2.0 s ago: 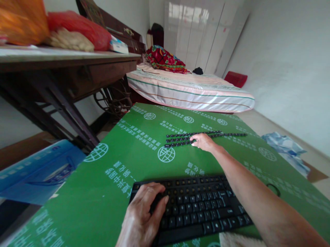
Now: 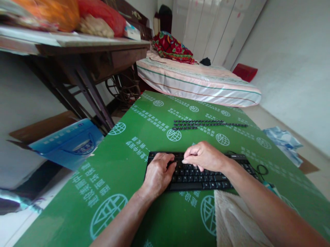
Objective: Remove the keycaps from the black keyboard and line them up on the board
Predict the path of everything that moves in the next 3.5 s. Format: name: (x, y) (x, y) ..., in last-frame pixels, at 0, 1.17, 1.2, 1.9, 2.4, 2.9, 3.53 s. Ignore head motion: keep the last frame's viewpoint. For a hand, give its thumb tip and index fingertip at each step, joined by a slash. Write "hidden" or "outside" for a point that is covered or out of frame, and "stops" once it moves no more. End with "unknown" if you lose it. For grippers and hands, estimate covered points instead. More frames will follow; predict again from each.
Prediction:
wire keycap puller: (181, 161) (188, 163) (189, 163) (194, 161) (195, 164) (189, 166) (186, 163)
left hand: (173, 164)/(175, 160) (177, 168)/(185, 163) (177, 167)/(185, 163) (181, 164)/(185, 161) (183, 161)/(184, 158) (183, 161)/(179, 158) (182, 166)/(178, 164)
right hand: (184, 162)/(187, 165) (187, 163)/(187, 164) (187, 163)/(187, 164) (188, 160)/(192, 163) (186, 159)/(191, 164) (192, 156)/(185, 153) (186, 166)/(179, 164)

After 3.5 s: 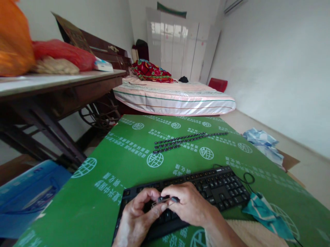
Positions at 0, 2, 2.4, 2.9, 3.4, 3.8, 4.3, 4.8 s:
wire keycap puller: (168, 199) (184, 143) (186, 152) (190, 173) (177, 188) (174, 188) (172, 190) (173, 191)
black keycap: (160, 200) (183, 145) stops
right hand: (168, 203)/(159, 203) (184, 149)/(182, 145) (187, 139)/(191, 147) (176, 183)/(178, 186) (166, 202)/(173, 202) (165, 202)/(172, 202) (163, 206)/(172, 205) (165, 199)/(171, 199)

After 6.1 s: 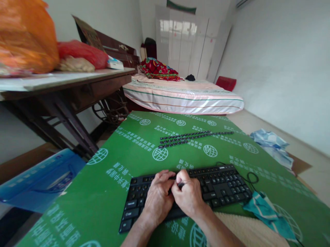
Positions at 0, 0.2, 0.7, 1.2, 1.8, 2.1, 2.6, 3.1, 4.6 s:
wire keycap puller: (180, 185) (181, 185) (185, 183) (184, 181) (173, 191) (173, 186) (191, 141) stops
black keycap: hidden hidden hidden (174, 181) (166, 183) (166, 184) (191, 143) stops
left hand: (170, 190)/(180, 184) (169, 190)/(180, 183) (172, 188)/(181, 181) (175, 187)/(176, 176) (171, 185)/(167, 184) (172, 187)/(166, 185) (171, 185)/(169, 184) stops
right hand: (179, 183)/(177, 185) (179, 182)/(178, 187) (179, 181)/(181, 185) (180, 176)/(184, 182) (174, 187)/(167, 185) (172, 188)/(168, 187) (192, 145)/(191, 144) (190, 144)/(189, 142) (190, 145)/(189, 142)

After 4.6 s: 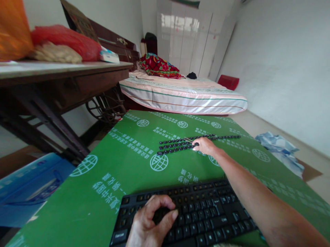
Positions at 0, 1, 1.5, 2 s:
wire keycap puller: (194, 143) (199, 139) (203, 139) (195, 144)
right hand: (193, 150)/(192, 147) (196, 145)/(197, 145) (198, 140)/(200, 145) (195, 149)/(193, 145)

